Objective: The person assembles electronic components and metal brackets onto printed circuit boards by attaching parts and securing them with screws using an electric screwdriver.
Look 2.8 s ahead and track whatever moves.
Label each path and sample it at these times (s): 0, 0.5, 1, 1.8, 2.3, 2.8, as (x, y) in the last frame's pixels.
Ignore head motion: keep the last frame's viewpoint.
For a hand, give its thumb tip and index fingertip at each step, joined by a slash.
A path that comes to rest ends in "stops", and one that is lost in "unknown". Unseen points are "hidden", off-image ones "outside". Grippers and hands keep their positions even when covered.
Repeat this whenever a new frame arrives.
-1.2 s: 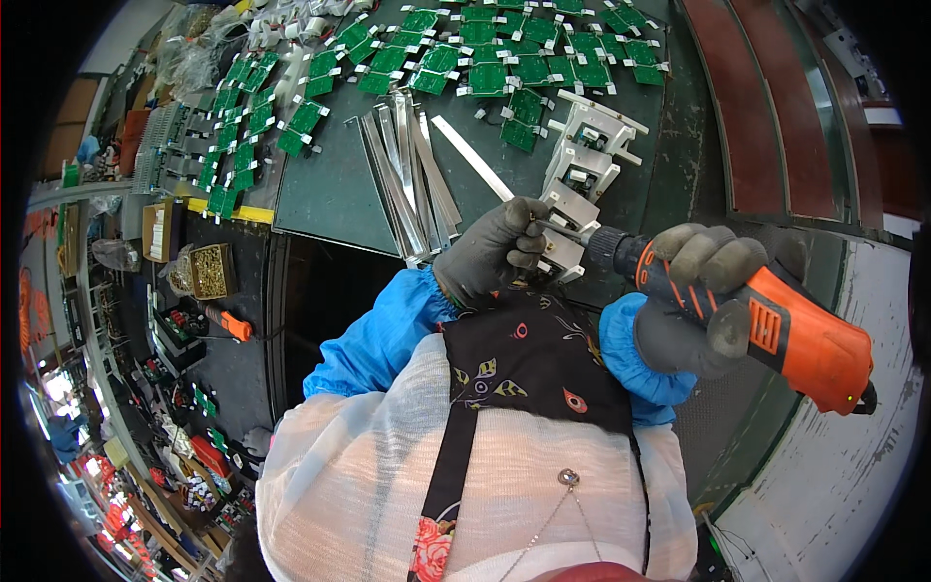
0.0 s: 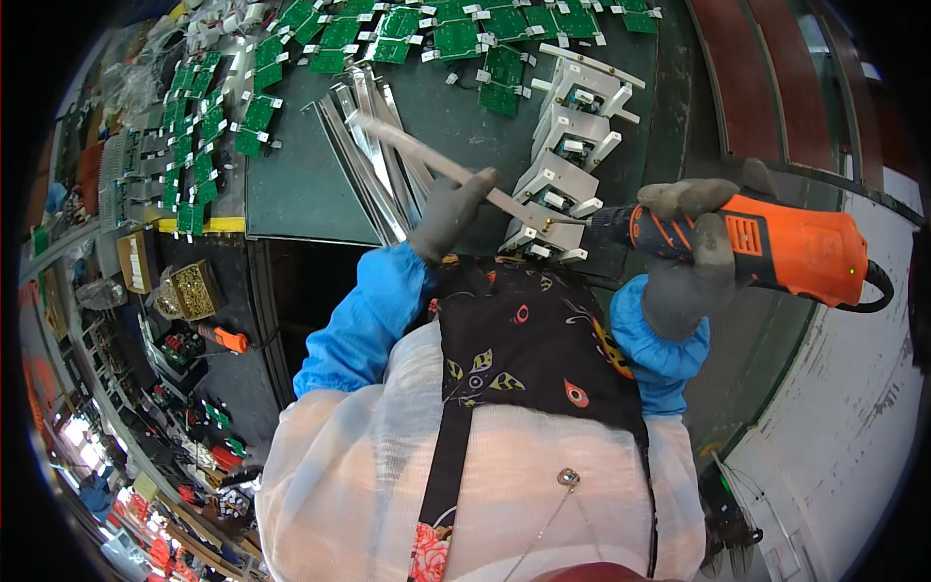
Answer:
orange electric screwdriver: (742, 240) (691, 197) (679, 196) (668, 152) (699, 193) (675, 187)
long flat metal strip: (448, 167) (432, 200) stops
left hand: (496, 173)/(495, 200) (479, 194)/(485, 215) stops
right hand: (703, 227)/(736, 160) (638, 191)/(683, 114) (615, 192)/(666, 117) (598, 158)/(627, 94) (648, 190)/(684, 111) (614, 191)/(647, 116)

